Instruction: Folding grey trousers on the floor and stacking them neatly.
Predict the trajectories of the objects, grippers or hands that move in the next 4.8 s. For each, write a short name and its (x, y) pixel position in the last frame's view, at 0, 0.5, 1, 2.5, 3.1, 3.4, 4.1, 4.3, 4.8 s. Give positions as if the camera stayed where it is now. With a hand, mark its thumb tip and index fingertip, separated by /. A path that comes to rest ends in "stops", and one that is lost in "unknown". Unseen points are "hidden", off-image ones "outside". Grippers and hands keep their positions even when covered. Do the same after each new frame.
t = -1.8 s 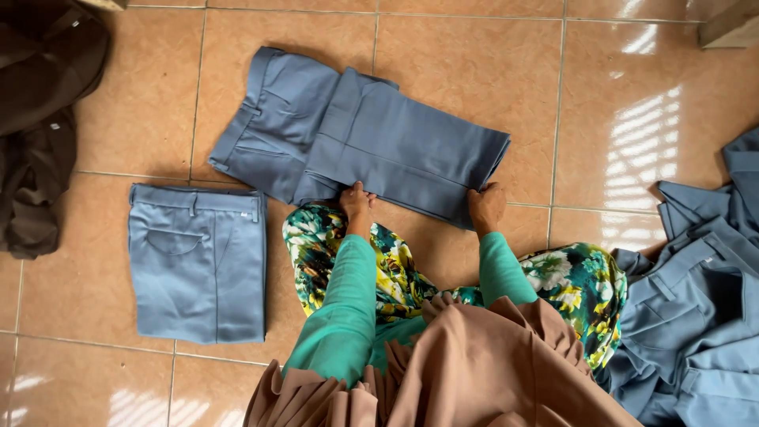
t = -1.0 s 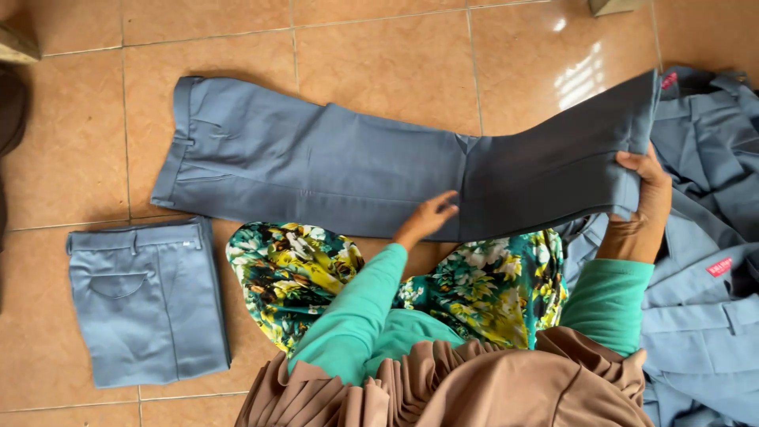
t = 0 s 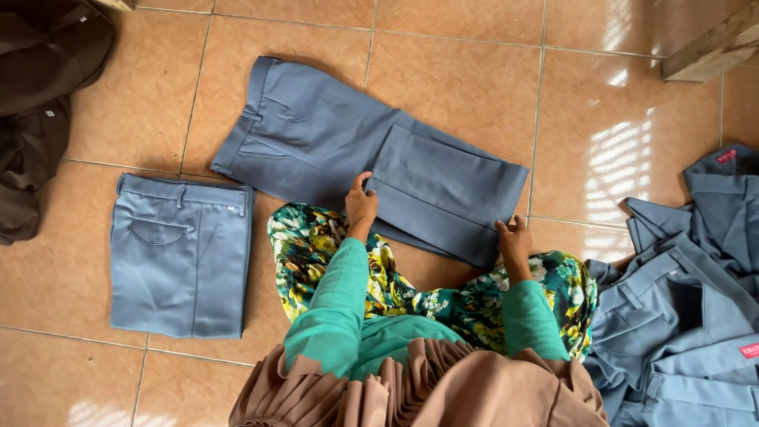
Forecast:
grey trousers: (374, 160) (394, 163) (480, 175) (454, 176) (423, 181) (391, 180) (443, 160) (438, 156) (434, 188)
left hand: (372, 192)/(369, 174) (387, 200)/(390, 177) (463, 231)/(476, 207) (378, 200)/(361, 189) (373, 205)/(372, 205) (360, 198)/(353, 188) (440, 230)/(432, 252) (439, 219)/(421, 225) (427, 245)/(414, 249)
right hand: (496, 220)/(514, 216) (523, 207)/(525, 201) (589, 174)/(600, 160) (487, 243)/(481, 213) (429, 267)/(451, 221) (425, 252)/(422, 220) (458, 223)/(457, 227) (449, 221)/(452, 225) (502, 180)/(514, 191)

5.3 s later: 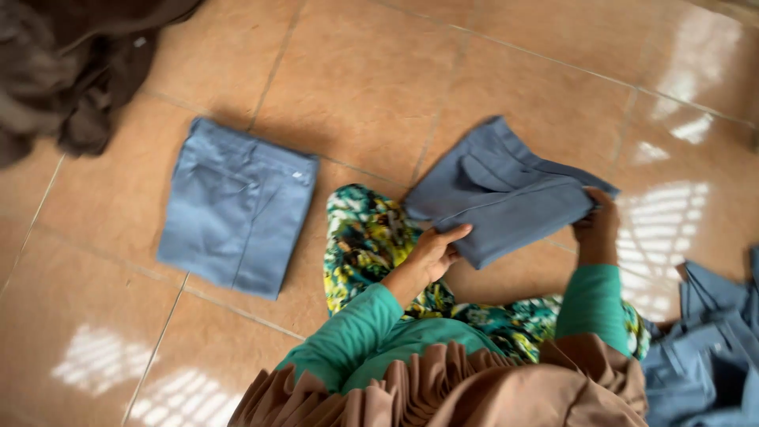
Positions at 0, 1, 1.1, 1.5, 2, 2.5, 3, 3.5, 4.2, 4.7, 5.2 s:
grey trousers: (504, 196) (255, 211) (253, 214) (250, 215) (248, 207) stops
left hand: (468, 228)/(460, 224) (256, 286)/(247, 283) (255, 288)/(246, 285) (254, 294)/(239, 292) (228, 269)/(191, 266) (277, 190)/(259, 170) (280, 189)/(264, 169) (297, 175)/(280, 157) (396, 159)/(384, 138) (563, 204)/(564, 178) (701, 334)/(710, 311)
right hand: (590, 185)/(593, 197) (306, 174)/(321, 164) (305, 173)/(320, 159) (301, 177)/(314, 163) (296, 178)/(297, 143) (280, 184)/(266, 158) (277, 182)/(263, 157) (307, 175)/(299, 146) (404, 165)/(419, 138) (570, 211)/(603, 195) (703, 331)/(749, 335)

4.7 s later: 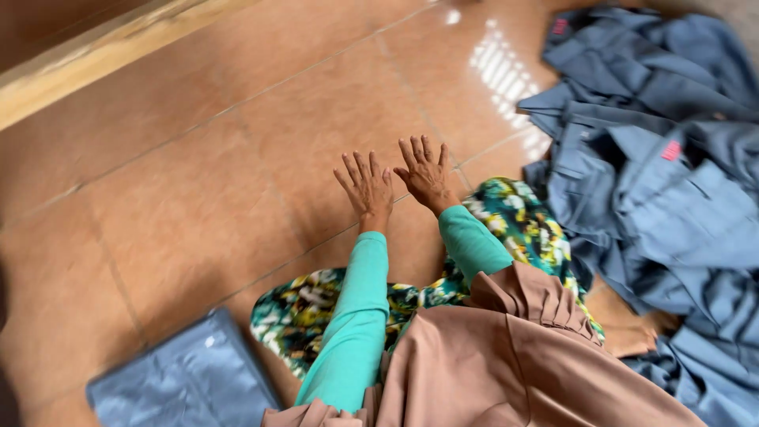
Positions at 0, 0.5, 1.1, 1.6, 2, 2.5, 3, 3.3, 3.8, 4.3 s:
grey trousers: (700, 213) (700, 213) (694, 162) (648, 151) (650, 149) (665, 148) (642, 143) (648, 137) (601, 142) (525, 116)
left hand: (388, 169)/(371, 152) (543, 160)/(534, 141) (604, 150)/(583, 141) (489, 120)/(482, 116) (475, 126)/(475, 102) (529, 123)/(541, 116) (525, 119)/(530, 90) (519, 94)/(519, 71) (492, 83)/(487, 78) (396, 79)/(397, 76)
right hand: (396, 169)/(403, 139) (544, 156)/(565, 133) (582, 157)/(590, 145) (527, 124)/(520, 112) (589, 88)/(595, 70) (606, 85)/(600, 89) (530, 97)/(532, 88) (549, 75)/(543, 67) (594, 110)/(594, 106) (597, 74)/(617, 69)

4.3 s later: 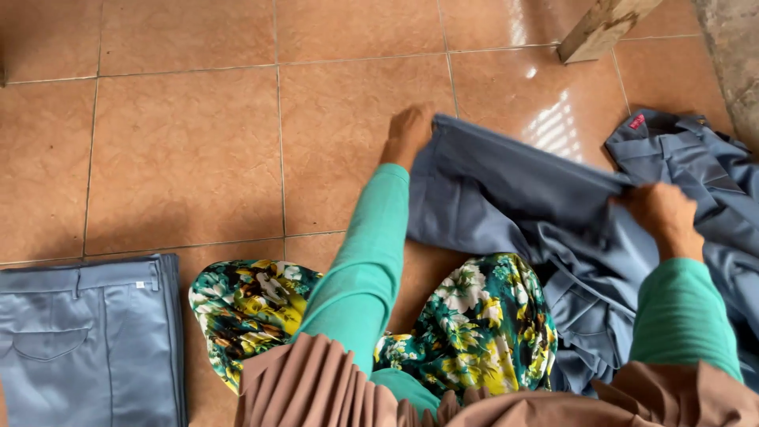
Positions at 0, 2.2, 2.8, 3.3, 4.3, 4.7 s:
grey trousers: (534, 208) (261, 197) (255, 174) (269, 180) (273, 190) (271, 189)
left hand: (427, 119)/(429, 116) (278, 218)/(290, 241) (185, 140)/(196, 151) (232, 250)/(204, 227) (370, 260)/(377, 253) (359, 238)/(374, 254)
right hand: (615, 200)/(636, 204) (367, 231)/(369, 229) (412, 164)/(411, 167) (428, 218)/(405, 207) (435, 217)/(444, 206) (432, 194)/(436, 190)

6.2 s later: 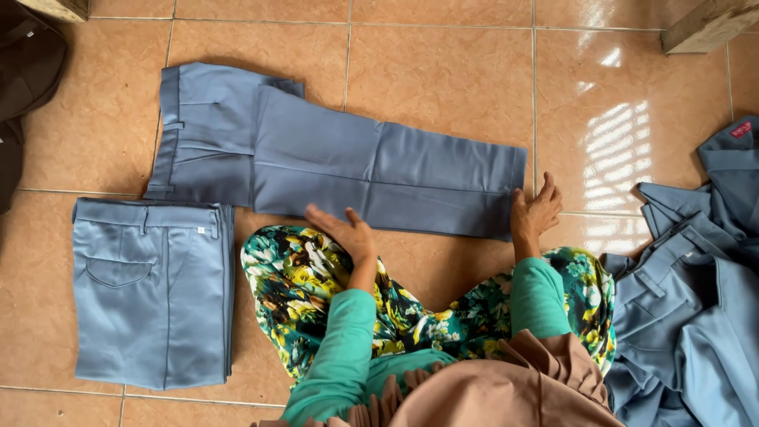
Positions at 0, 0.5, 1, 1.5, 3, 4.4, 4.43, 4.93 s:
grey trousers: (336, 157) (339, 173) (339, 173) (339, 173) (359, 170) (352, 165) (352, 165) (351, 174)
left hand: (351, 205)/(320, 203) (429, 171)/(429, 148) (389, 152)/(377, 127) (373, 190)/(364, 168) (363, 179)/(377, 187) (402, 199)/(393, 174) stops
right hand: (514, 193)/(545, 175) (472, 179)/(488, 159) (480, 183)/(498, 164) (494, 189)/(513, 168) (408, 193)/(422, 162) (473, 176)/(489, 156) (480, 177)/(496, 157) (483, 228)/(514, 213)

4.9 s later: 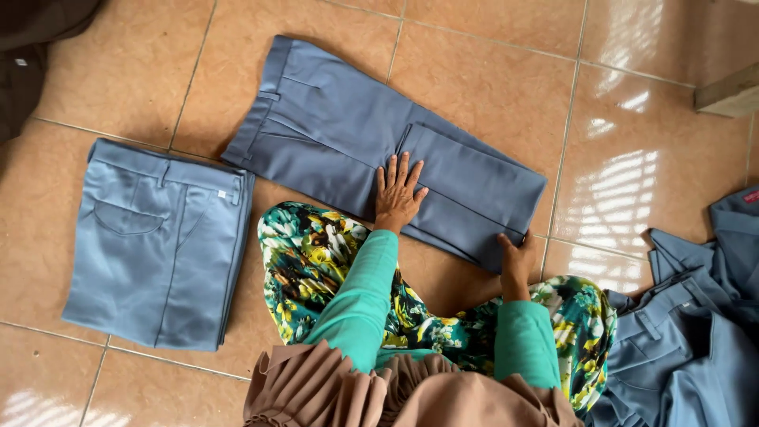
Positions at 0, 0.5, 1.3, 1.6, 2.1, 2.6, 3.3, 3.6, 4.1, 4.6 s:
grey trousers: (382, 154) (425, 171) (434, 186) (455, 190) (465, 178) (415, 191) (441, 170) (445, 172) (454, 168) (451, 168)
left hand: (425, 187)/(419, 160) (439, 215)/(427, 196) (429, 245)/(429, 252) (455, 262)/(456, 264) (407, 199)/(382, 183) (380, 215)/(372, 210) (442, 234)/(433, 255) (369, 204)/(363, 208) (444, 223)/(442, 199) (435, 241)/(428, 245)
right hand: (500, 230)/(531, 221) (556, 241)/(557, 239) (439, 223)/(455, 201) (475, 236)/(477, 207) (446, 260)/(476, 215) (463, 264)/(454, 218) (461, 234)/(467, 230) (471, 237)/(482, 230) (463, 224)/(480, 205) (470, 240)/(507, 223)

